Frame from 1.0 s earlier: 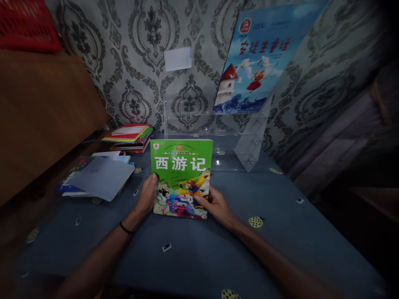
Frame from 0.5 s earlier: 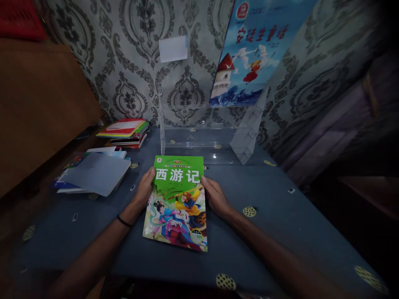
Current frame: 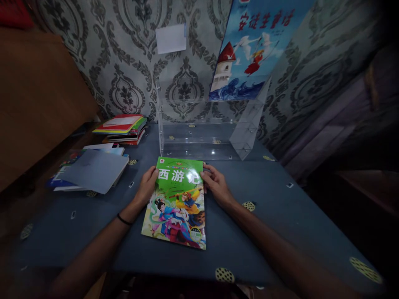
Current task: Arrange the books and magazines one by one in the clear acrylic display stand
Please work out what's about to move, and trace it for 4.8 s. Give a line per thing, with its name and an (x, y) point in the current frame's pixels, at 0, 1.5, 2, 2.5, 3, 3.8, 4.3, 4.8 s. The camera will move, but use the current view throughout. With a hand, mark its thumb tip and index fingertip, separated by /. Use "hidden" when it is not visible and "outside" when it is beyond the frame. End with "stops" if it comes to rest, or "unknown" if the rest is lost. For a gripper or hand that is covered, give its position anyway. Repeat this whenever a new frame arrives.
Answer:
green Journey to the West book: (176, 199) (224, 206) (230, 208) stops
left hand: (162, 168)/(164, 168) (198, 183)/(192, 168) (200, 185)/(195, 174) (195, 188)/(195, 180) (196, 186)/(194, 176) (218, 186)/(219, 176) (256, 213)/(257, 203) (271, 266)/(286, 257)
right hand: (198, 171)/(198, 166) (232, 171)/(228, 166) (221, 178)/(211, 171) (197, 186)/(189, 172) (226, 182)/(215, 170) (262, 164)/(237, 164) (255, 163)/(236, 165) (260, 166)/(236, 166)

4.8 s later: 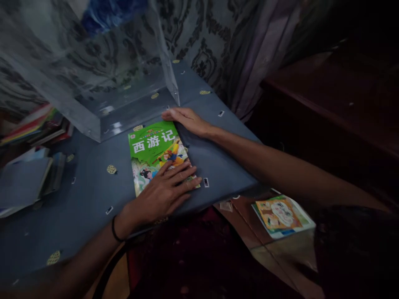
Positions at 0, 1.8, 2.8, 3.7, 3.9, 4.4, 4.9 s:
green Journey to the West book: (161, 162) (162, 161) (148, 154) (149, 160) stops
left hand: (189, 193)/(202, 181) (129, 158)/(128, 144) (151, 181)/(160, 167) (153, 182)/(162, 170) (153, 183)/(162, 170) (153, 184)/(163, 171) (150, 185)/(164, 171)
right hand: (168, 108)/(160, 118) (162, 154)/(158, 144) (173, 108)/(166, 126) (120, 172)/(114, 167) (119, 166)/(113, 156) (138, 151)/(136, 137) (166, 143)/(164, 128)

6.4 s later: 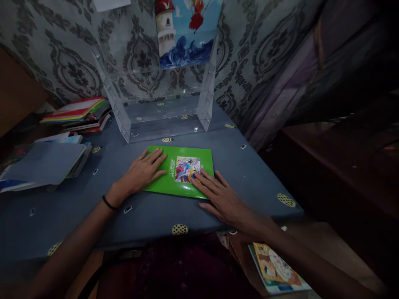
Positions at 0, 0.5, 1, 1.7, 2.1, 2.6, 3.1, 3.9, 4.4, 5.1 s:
green Journey to the West book: (178, 170) (177, 171) (176, 162) (156, 134) (159, 131) (163, 138) (159, 142) (163, 138) (152, 140) (131, 130)
left hand: (167, 174)/(167, 158) (179, 197)/(184, 178) (175, 179)/(180, 173) (121, 144)/(132, 151) (116, 132)/(132, 136) (138, 142)/(144, 138) (129, 142)/(141, 146) (185, 93)/(172, 97) (116, 48)/(109, 94) (63, 41)/(90, 81)
right hand: (198, 202)/(189, 179) (202, 203)/(191, 184) (210, 170)/(203, 162) (174, 145)/(169, 138) (181, 133)/(176, 120) (180, 148)/(176, 138) (178, 156)/(173, 148) (173, 171)/(169, 161) (175, 169)/(165, 165) (173, 170)/(161, 169)

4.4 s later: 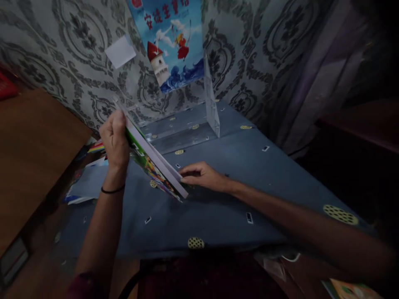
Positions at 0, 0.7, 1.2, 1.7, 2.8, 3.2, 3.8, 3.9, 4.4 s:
green Journey to the West book: (152, 160) (138, 154) (138, 154) (144, 169) (170, 188) stops
left hand: (117, 107)/(119, 133) (93, 107)/(110, 124) (92, 106)/(110, 123) (158, 111)/(148, 129) (177, 158)/(188, 160) (174, 161)/(190, 159) (176, 158)/(186, 159) stops
right hand: (179, 181)/(172, 179) (177, 183)/(169, 182) (176, 180)/(170, 181) (184, 169)/(172, 184) (196, 161)/(189, 160) (197, 162)/(187, 162) (197, 166)/(183, 164) stops

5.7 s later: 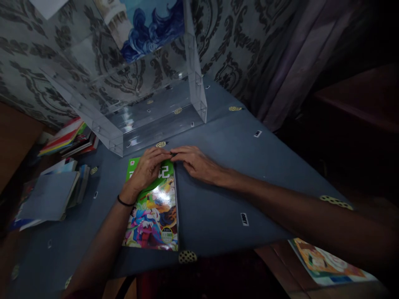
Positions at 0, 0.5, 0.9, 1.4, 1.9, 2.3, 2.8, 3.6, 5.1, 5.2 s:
green Journey to the West book: (152, 199) (152, 199) (152, 199) (152, 199) (152, 199) (152, 199) (152, 199) (152, 199) (146, 205) (146, 205)
left hand: (163, 159)/(173, 158) (161, 160)/(174, 158) (161, 163)/(175, 158) (161, 207)/(177, 197) (158, 257)/(175, 253) (161, 263)/(177, 253) (160, 263)/(175, 254) (159, 262)/(174, 253) (133, 187)/(131, 172) (130, 190)/(127, 173)
right hand: (182, 161)/(168, 161) (184, 162)/(166, 161) (185, 162)/(166, 161) (183, 161)/(167, 161) (183, 161)/(167, 161) (182, 162)/(167, 161) (189, 248)/(173, 242) (190, 256)/(173, 250) (170, 218)/(162, 204) (170, 215)/(159, 201)

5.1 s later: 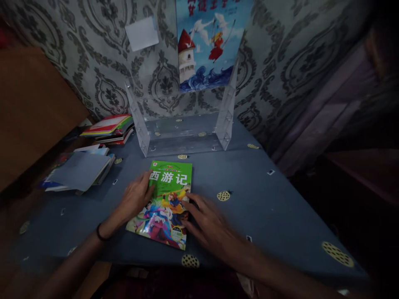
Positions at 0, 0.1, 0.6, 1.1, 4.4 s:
green Journey to the West book: (163, 201) (163, 201) (167, 204) (168, 191) (210, 68)
left hand: (153, 183)/(155, 170) (150, 185)/(151, 170) (148, 187)/(154, 182) (143, 181)/(150, 166) (188, 78)/(186, 69)
right hand: (184, 219)/(178, 204) (183, 216)/(176, 201) (188, 211)/(183, 196) (192, 195)/(187, 193) unknown

